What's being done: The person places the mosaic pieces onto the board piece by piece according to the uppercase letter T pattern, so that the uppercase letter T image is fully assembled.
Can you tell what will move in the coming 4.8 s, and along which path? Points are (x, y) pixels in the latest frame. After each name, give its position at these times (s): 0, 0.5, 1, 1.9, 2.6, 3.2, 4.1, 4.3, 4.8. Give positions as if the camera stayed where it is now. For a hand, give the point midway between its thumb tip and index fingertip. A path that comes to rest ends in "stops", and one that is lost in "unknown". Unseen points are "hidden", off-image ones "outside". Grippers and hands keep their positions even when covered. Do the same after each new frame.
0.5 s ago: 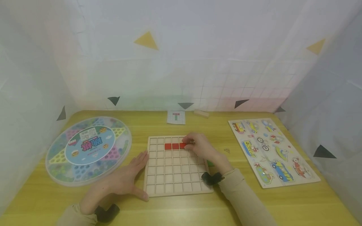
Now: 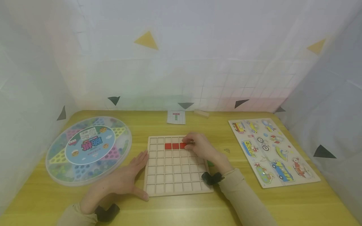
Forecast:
right hand: (187, 145) (187, 145) (187, 145) (187, 145) (189, 142) (203, 139) (216, 147) (215, 149) (214, 152)

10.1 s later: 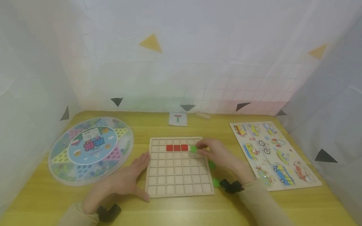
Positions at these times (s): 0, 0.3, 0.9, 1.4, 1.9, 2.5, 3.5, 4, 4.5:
green square mosaic tile: (193, 149) (189, 148) (182, 148) (180, 149) (177, 152) (177, 154) stops
right hand: (199, 150) (194, 150) (187, 150) (185, 150) (182, 153) stops

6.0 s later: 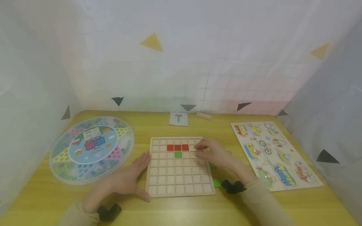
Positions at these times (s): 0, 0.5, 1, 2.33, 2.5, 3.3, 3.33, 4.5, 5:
right hand: (198, 152) (208, 153) (220, 154) (216, 165) (216, 165) (217, 167) (217, 167) (219, 163) (216, 162)

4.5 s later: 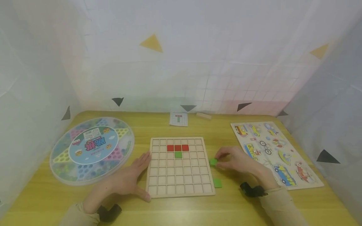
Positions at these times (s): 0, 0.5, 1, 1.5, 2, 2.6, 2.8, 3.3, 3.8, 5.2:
green square mosaic tile: (213, 162) (210, 162) (201, 158) (186, 154) (181, 155) (179, 157) (178, 158) (179, 161) stops
right hand: (219, 163) (216, 162) (206, 159) (193, 155) (187, 156) (183, 158) (183, 159) (183, 162) stops

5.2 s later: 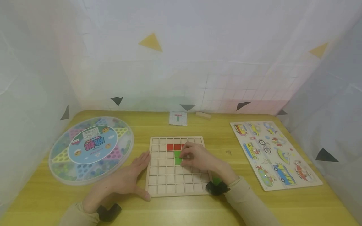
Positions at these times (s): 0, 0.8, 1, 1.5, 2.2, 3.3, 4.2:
right hand: (183, 162) (183, 161) (183, 161) (191, 159) (212, 160) (218, 169) (220, 179)

